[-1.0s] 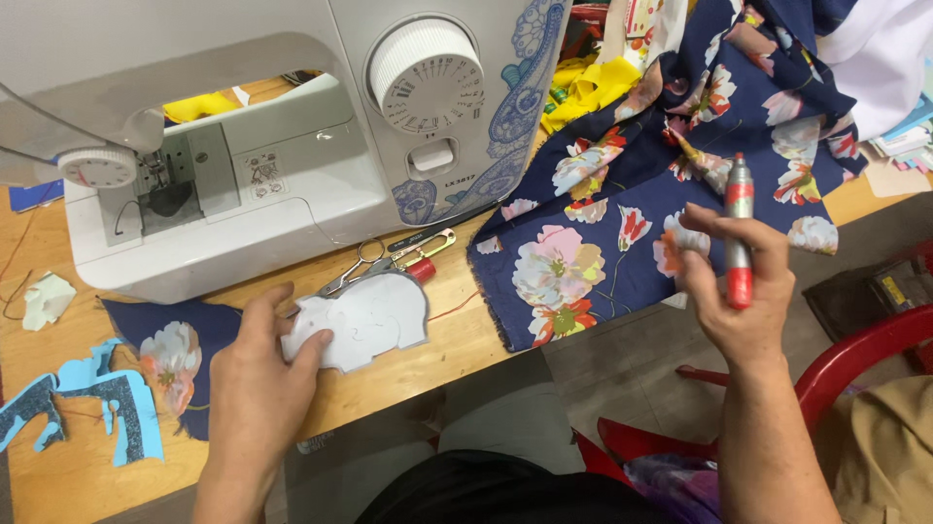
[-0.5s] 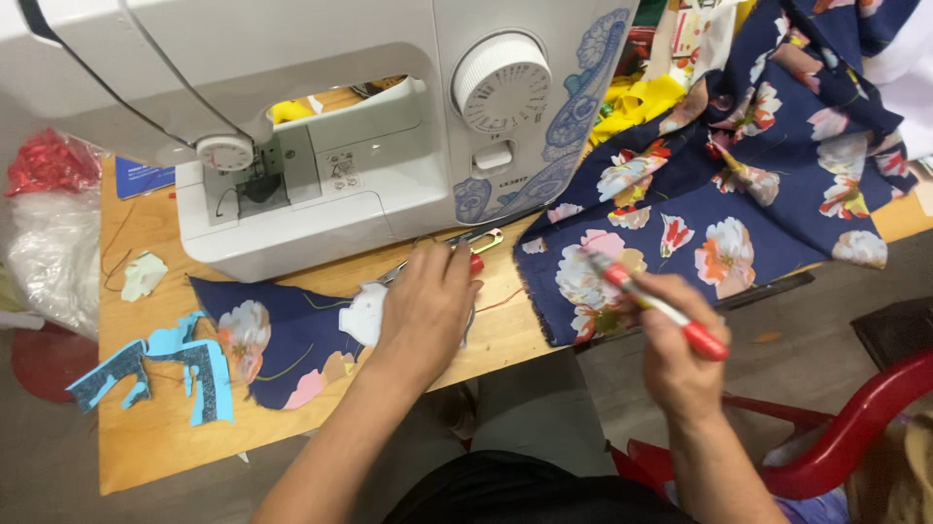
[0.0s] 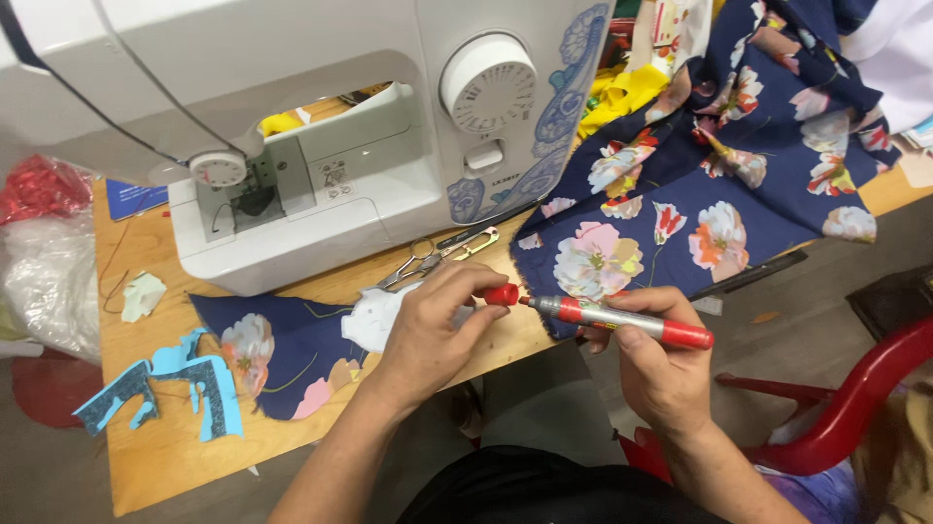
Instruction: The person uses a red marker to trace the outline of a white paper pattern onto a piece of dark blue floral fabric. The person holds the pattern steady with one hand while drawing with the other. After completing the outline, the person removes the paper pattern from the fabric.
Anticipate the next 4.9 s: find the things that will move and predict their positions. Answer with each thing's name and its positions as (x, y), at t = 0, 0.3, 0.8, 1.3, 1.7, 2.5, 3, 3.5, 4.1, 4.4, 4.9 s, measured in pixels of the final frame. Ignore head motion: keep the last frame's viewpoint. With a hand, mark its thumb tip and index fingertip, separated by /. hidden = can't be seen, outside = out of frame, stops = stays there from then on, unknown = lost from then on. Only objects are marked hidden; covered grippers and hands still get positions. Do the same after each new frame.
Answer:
red and silver marker: (620, 319) (615, 317) (586, 355) (585, 383) (667, 263) (568, 181) stops
red marker cap: (501, 294) (500, 308) (492, 353) (511, 398) (583, 241) hidden hidden hidden hidden hidden hidden
white pig-shaped paper pattern: (382, 316) (382, 316) (382, 316) (382, 316) (405, 315) (429, 381) (39, 164) hidden hidden hidden hidden
large dark blue floral fabric: (707, 182) (707, 182) (707, 182) (707, 182) (707, 182) (707, 182) (707, 182) (733, 193) (802, 159) (816, 111) (783, 98)
cream printed fabric scrap with cutouts: (671, 32) (671, 32) (671, 32) (671, 32) (671, 32) (671, 32) (671, 32) (671, 32) (671, 32) outside outside
left hand: (507, 308)/(509, 282) (502, 319)/(509, 294) (502, 365)/(492, 357) (496, 404)/(495, 400) (462, 413)/(424, 324) (424, 393)/(434, 382) (19, 194)/(25, 180) (120, 168)/(121, 164) (691, 259)/(701, 201) (675, 255)/(666, 196) (679, 250)/(665, 194)
right hand: (620, 328)/(619, 306) (608, 324)/(608, 303) (572, 372)/(571, 342) (584, 387)/(578, 374) (651, 275)/(659, 258) (569, 136)/(548, 126) (589, 218)/(573, 198) (712, 154)/(700, 143) (600, 92)/(600, 93) (572, 107)/(582, 78) (591, 64)/(596, 46)

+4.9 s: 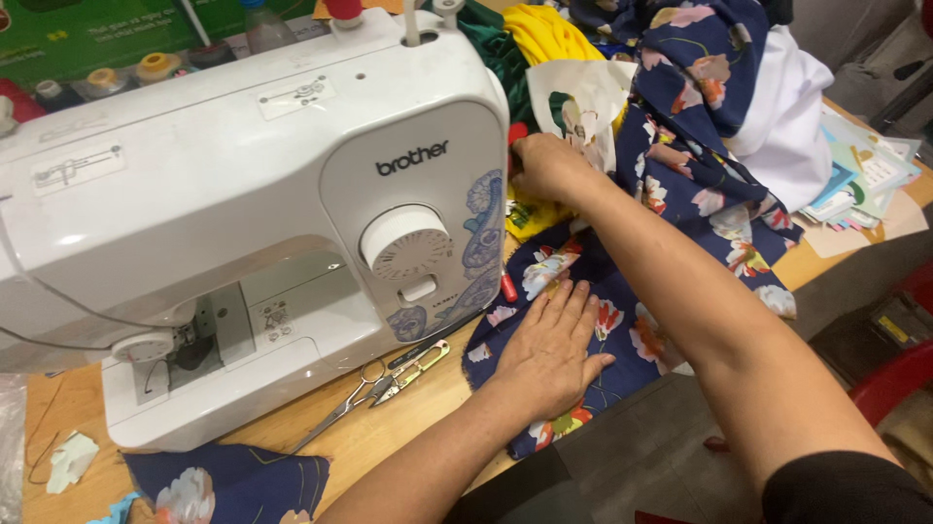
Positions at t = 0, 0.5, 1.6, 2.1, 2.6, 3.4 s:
large dark blue floral fabric: (663, 233) (658, 222) (615, 266) (618, 263) (623, 244) (630, 263)
yellow printed fabric scrap: (531, 215) (531, 215) (546, 199) (553, 202) (543, 193) (536, 210)
cream printed fabric scrap with cutouts: (579, 109) (573, 109) (553, 137) (562, 130) (543, 107) (564, 91)
right hand: (514, 184)/(518, 167) (495, 210)/(491, 196) (579, 204)/(576, 184) (583, 202)/(581, 170) (567, 167)/(553, 160) (558, 230)/(550, 190)

